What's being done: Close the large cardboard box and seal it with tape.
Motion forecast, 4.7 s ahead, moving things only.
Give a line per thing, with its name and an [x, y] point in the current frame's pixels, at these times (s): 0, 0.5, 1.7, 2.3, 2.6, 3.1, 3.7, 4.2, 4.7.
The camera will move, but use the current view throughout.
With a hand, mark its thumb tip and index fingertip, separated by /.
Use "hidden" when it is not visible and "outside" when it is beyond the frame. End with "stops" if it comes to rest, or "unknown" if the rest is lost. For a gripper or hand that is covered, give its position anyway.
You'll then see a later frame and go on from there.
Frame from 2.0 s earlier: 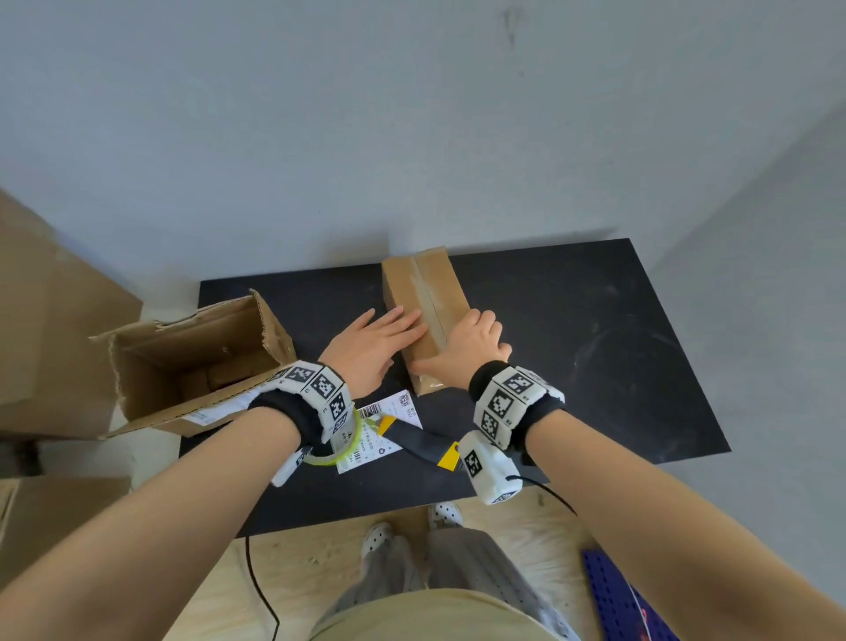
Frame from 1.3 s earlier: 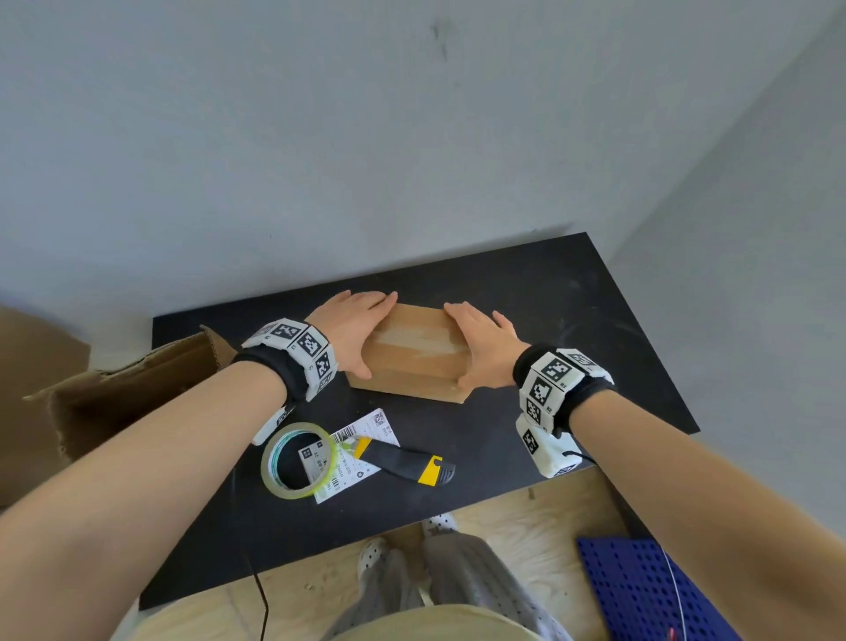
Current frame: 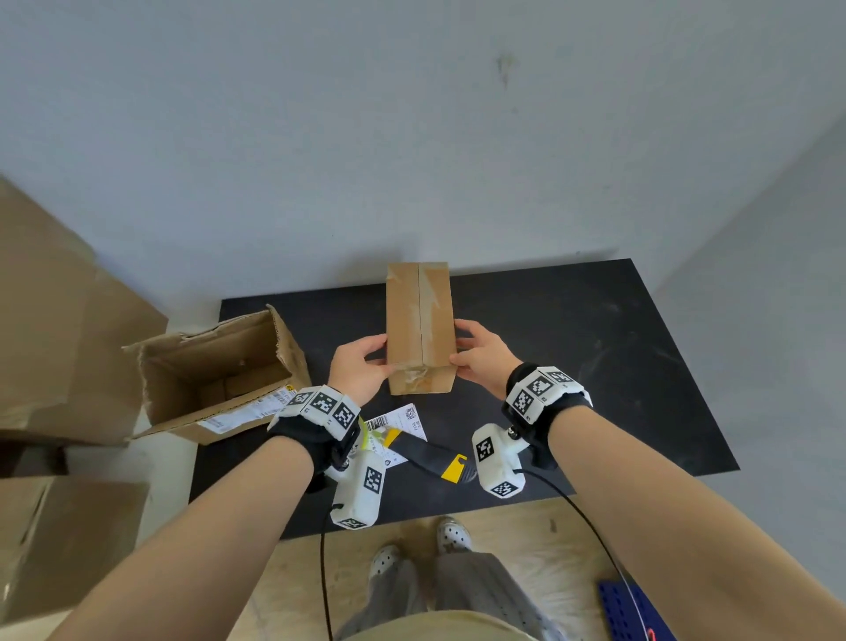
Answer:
yellowish clear tape roll: [362, 439] [362, 439] [318, 445] [324, 430] [325, 420] [337, 435] [346, 428] [342, 462] [338, 420]
left hand: [400, 364]/[392, 333] [382, 376]/[384, 349] [329, 460]/[336, 447] [345, 420]/[349, 412] [347, 410]/[349, 394] [351, 418]/[352, 406] [361, 410]/[354, 411] [363, 426]/[361, 436] [379, 378]/[346, 404]
right hand: [452, 362]/[448, 326] [452, 351]/[448, 341] [372, 451]/[375, 418] [371, 411]/[353, 390] [374, 393]/[365, 379] [384, 398]/[386, 392] [386, 397]/[382, 409] [403, 384]/[406, 387] [454, 365]/[453, 372]

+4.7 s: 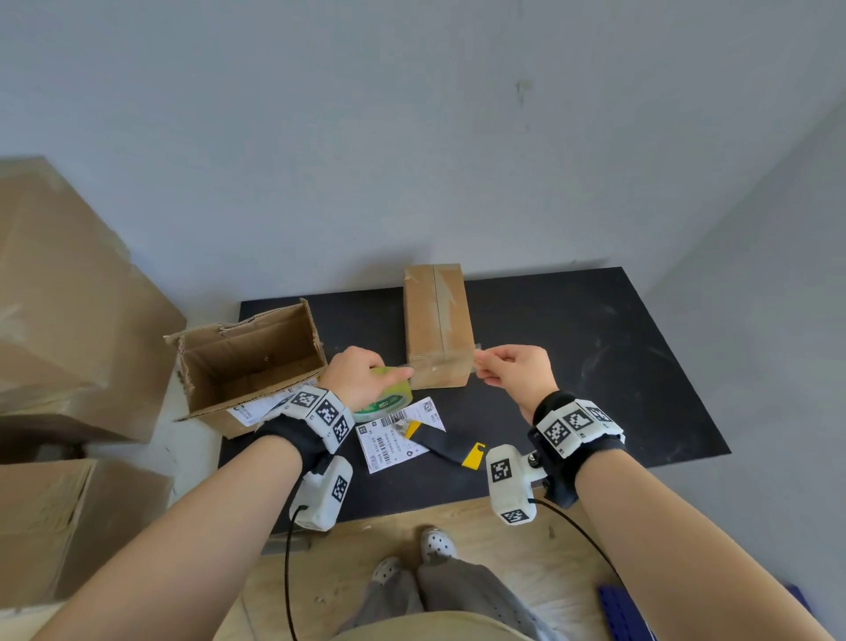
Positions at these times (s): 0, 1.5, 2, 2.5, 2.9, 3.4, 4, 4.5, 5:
yellowish clear tape roll: [382, 397] [376, 377] [392, 379] [403, 383] [397, 375] [393, 381] [379, 393] stops
black and yellow utility knife: [443, 444] [443, 444] [443, 444] [443, 444] [443, 444] [443, 444] [443, 444] [431, 439] [446, 417]
left hand: [410, 365]/[378, 390] [402, 349]/[386, 355] [430, 346]/[394, 375] [427, 355]/[410, 364] [406, 361]/[415, 356] [407, 370]/[405, 355] [401, 378]/[402, 368] stops
right hand: [479, 352]/[477, 359] [477, 345]/[483, 356] [480, 341]/[491, 357] [493, 338]/[508, 358] [495, 337]/[500, 321] [459, 389]/[436, 343] [451, 415]/[440, 389] [454, 460]/[441, 424] [451, 445]/[448, 410]

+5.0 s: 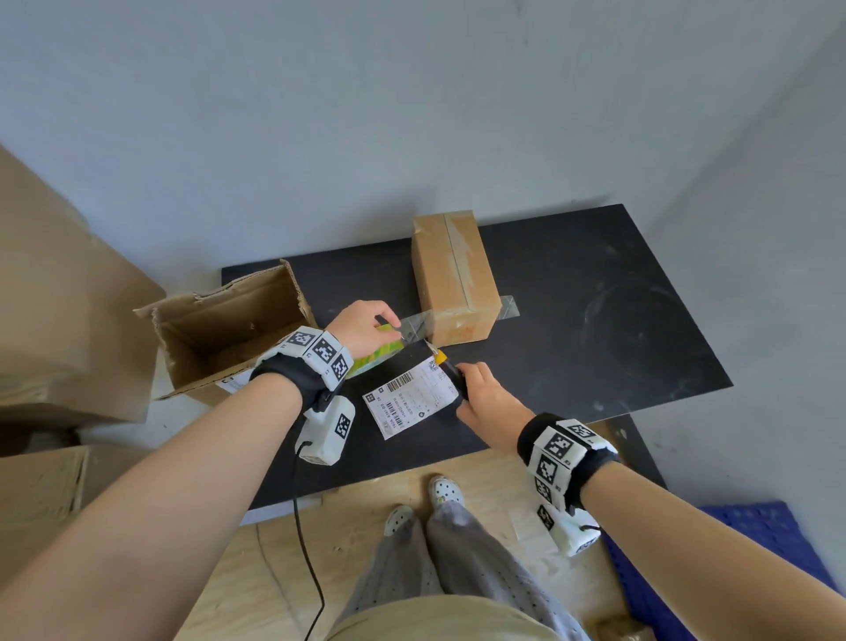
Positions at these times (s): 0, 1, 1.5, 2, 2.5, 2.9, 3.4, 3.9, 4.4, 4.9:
yellowish clear tape roll: [377, 350] [402, 342] [407, 343] [396, 352] [400, 347] [396, 350] [399, 333] [407, 327] [417, 347] [386, 357]
black and yellow utility knife: [452, 373] [434, 353] [442, 359] [444, 377] [436, 387] [457, 395] stops
left hand: [399, 334]/[398, 324] [406, 322]/[403, 327] [404, 322]/[402, 328] [395, 331]/[397, 331] [402, 336]/[403, 335] [402, 337]/[402, 336] [402, 338]/[396, 329] [397, 338]/[392, 331] [404, 356]/[405, 353] [399, 374]/[393, 375]
right hand: [459, 400]/[453, 366] [449, 376]/[447, 362] [464, 396]/[461, 371] [472, 405]/[455, 354] [455, 407]/[441, 362] [463, 345]/[445, 288] [472, 348]/[446, 291] stops

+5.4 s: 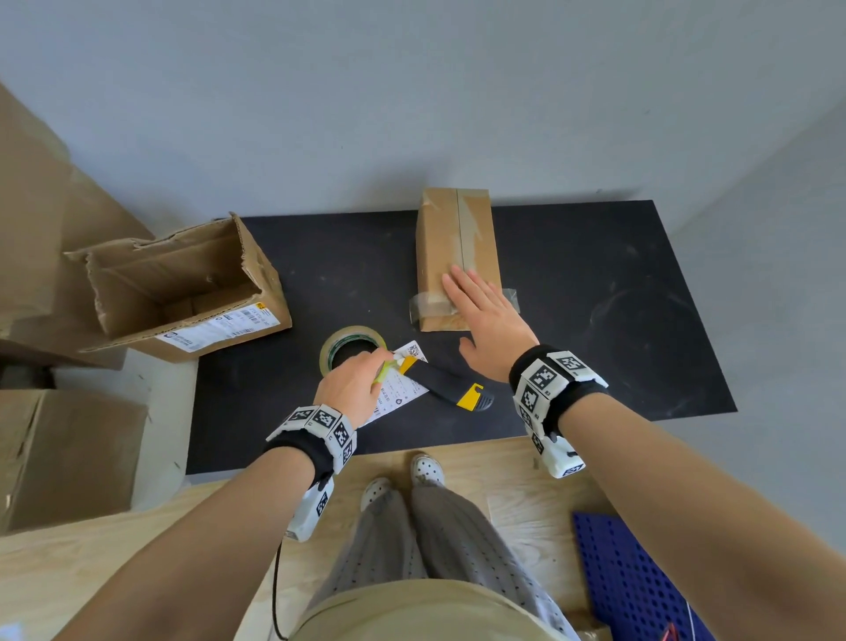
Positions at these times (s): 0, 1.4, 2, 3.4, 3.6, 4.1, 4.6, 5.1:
left hand: [378, 379]/[391, 355] [419, 331]/[426, 299] [425, 313]/[422, 278] [443, 309]/[429, 280] [437, 312]/[425, 279] [465, 310]/[425, 297] [440, 308]/[430, 283] [416, 302]/[431, 287]
right hand: [465, 333]/[447, 272] [514, 352]/[493, 298] [497, 305]/[491, 274] [485, 301]/[492, 281] [489, 307]/[493, 279] [453, 325]/[496, 298] [484, 309]/[497, 292] [518, 302]/[498, 273]

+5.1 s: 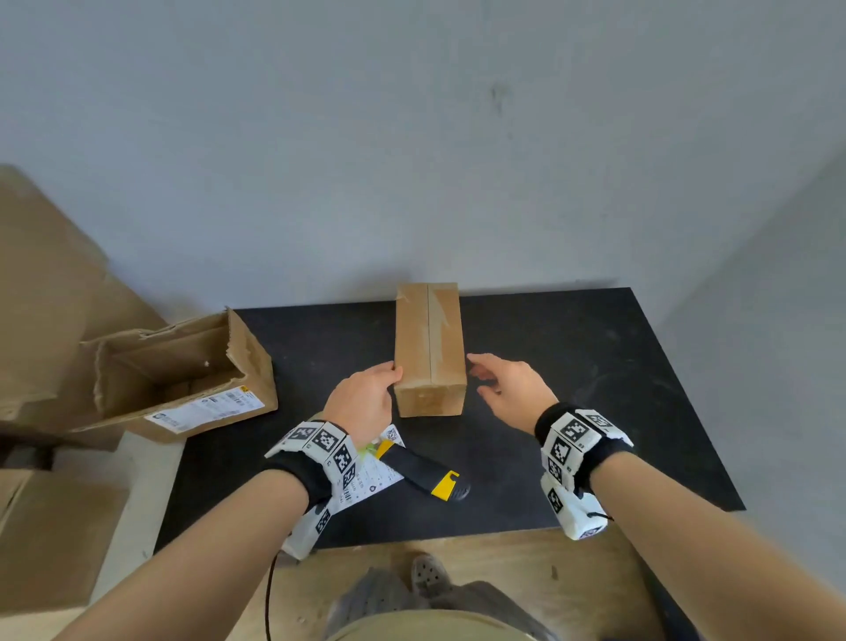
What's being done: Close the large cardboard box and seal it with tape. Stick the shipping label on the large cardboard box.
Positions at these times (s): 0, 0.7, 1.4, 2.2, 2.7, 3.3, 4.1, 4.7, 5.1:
taped closed cardboard box: [430, 348] [417, 337] [451, 349] [445, 358] stops
white shipping label: [369, 474] [369, 474] [369, 474] [369, 474] [369, 474] [352, 474] [361, 504] [346, 498] [353, 468]
left hand: [387, 386]/[403, 372] [447, 371]/[389, 356] [419, 375]/[417, 354] [410, 398]/[413, 377] [332, 497]/[338, 483] [338, 541]/[337, 489] [300, 613]/[330, 572] [310, 501]/[308, 501] [306, 458]/[313, 454]
right hand: [487, 387]/[470, 359] [474, 401]/[449, 363] [492, 376]/[486, 359] [483, 379]/[485, 362] [382, 483]/[379, 461] [358, 518]/[352, 484] [382, 587]/[363, 536] [379, 493]/[382, 493] [392, 467]/[385, 468]

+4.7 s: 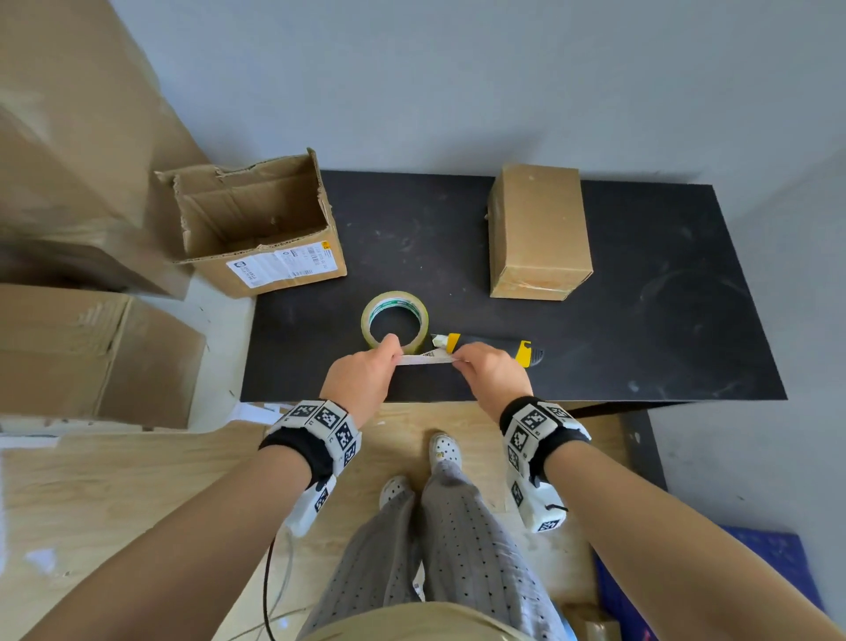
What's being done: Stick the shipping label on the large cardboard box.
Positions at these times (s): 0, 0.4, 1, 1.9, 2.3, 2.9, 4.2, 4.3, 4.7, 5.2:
white shipping label: [424, 358] [443, 323] [492, 223] [501, 217] [515, 251] [501, 217] [541, 189] [543, 184] [539, 209] [531, 211]
white label backing paper: hidden hidden hidden hidden hidden [453, 218] [399, 245] stops
left hand: [397, 355]/[392, 356] [412, 307]/[414, 307] [489, 186]/[475, 174] [511, 172]/[514, 179] [513, 199]/[516, 206] [426, 199]/[431, 199] [539, 212]/[513, 200] [550, 211]/[525, 200] [533, 201]/[530, 202] [528, 225]/[524, 208]
right hand: [458, 356]/[456, 358] [483, 328]/[473, 330] [519, 202]/[507, 204] [530, 198]/[514, 184] [525, 198]/[517, 204] [548, 195]/[548, 195] [595, 164]/[583, 169] [599, 162]/[584, 167] [651, 145]/[614, 156] [590, 224]/[581, 220]

